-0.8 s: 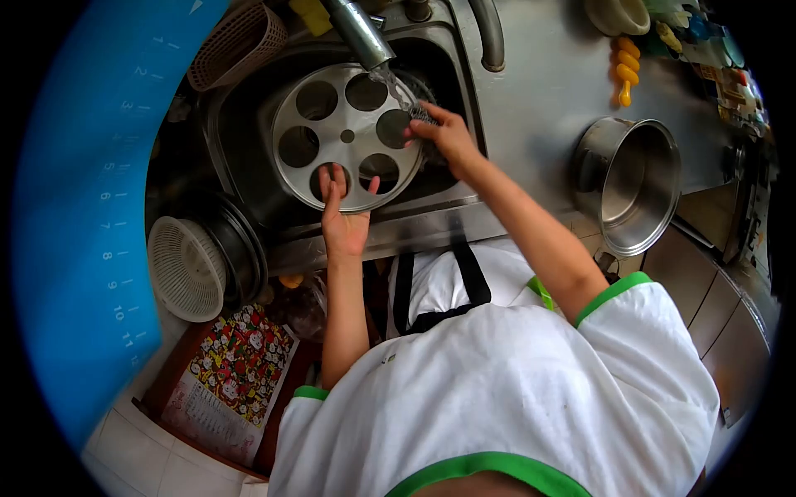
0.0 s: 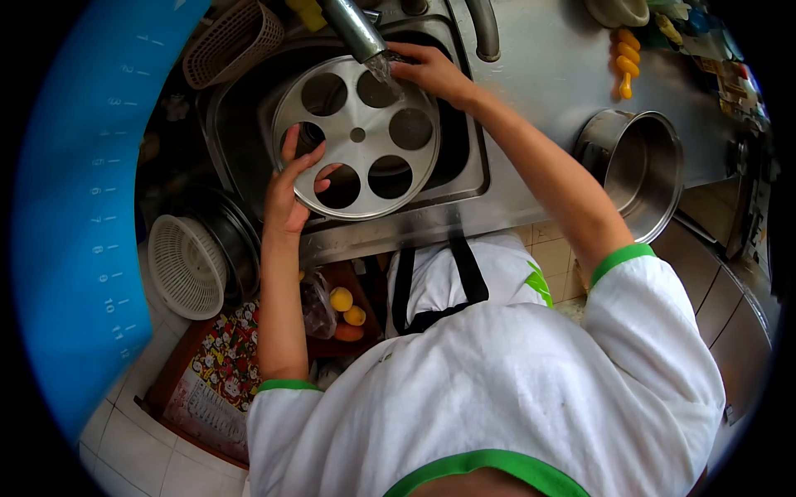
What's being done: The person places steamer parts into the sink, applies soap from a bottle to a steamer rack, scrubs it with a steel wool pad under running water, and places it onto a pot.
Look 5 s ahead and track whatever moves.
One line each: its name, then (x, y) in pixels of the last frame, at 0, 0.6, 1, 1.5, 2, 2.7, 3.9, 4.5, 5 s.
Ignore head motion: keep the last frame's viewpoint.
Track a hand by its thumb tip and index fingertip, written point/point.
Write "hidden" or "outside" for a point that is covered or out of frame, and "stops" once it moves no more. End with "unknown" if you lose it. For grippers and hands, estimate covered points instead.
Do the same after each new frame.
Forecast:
round steel steamer rack with holes: (357, 135) (377, 137) (396, 130) (366, 139) (378, 117) (400, 118) (419, 172) (369, 150) (362, 147)
steel wool pad: (396, 65) (415, 104) (426, 105) (441, 107) (393, 161) hidden (404, 88) (434, 109) (413, 91)
left hand: (305, 156)/(297, 127) (337, 164)/(330, 136) (358, 154)/(348, 129) (328, 167)/(320, 143) (324, 108)/(358, 98) (357, 152)/(363, 129) (362, 175)/(381, 158) (331, 193)/(331, 166) (292, 150)/(309, 136)
right hand: (389, 76)/(376, 56) (393, 80)/(385, 59) (372, 150)/(345, 128) (423, 92)/(426, 77) (408, 174)/(383, 149) (383, 140)/(367, 121) (402, 109)/(385, 99) (418, 103)/(413, 89) (396, 87)/(391, 76)

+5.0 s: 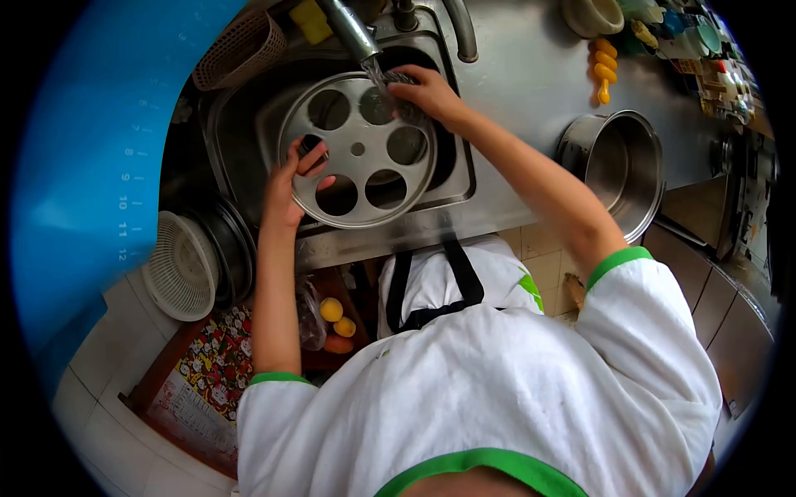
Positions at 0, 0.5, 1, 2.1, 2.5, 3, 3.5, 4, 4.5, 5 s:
round steel steamer rack with holes: (357, 149) (346, 142) (331, 125) (387, 134) (398, 134) (365, 137) (304, 178) (264, 197) (237, 220) (301, 199)
steel wool pad: (405, 97) (414, 124) (401, 111) (409, 88) (412, 81) (409, 88) (405, 96) (343, 105) hidden hidden
left hand: (293, 148)/(308, 139) (308, 186)/(315, 167) (292, 170)/(302, 154) (344, 143)/(356, 127) (388, 122)/(386, 116) (338, 135)/(340, 122) (274, 197)/(277, 180) (245, 222)/(250, 204) (225, 249)/(228, 227) (287, 245)/(280, 218)
right hand: (390, 93)/(385, 84) (402, 116)/(400, 106) (395, 97)/(391, 87) (380, 117)/(376, 96) (408, 79)/(408, 68) (380, 57)/(365, 47) (402, 105)/(397, 75) (350, 112)/(335, 92) (238, 44)/(237, 14) (399, 157)/(378, 105)

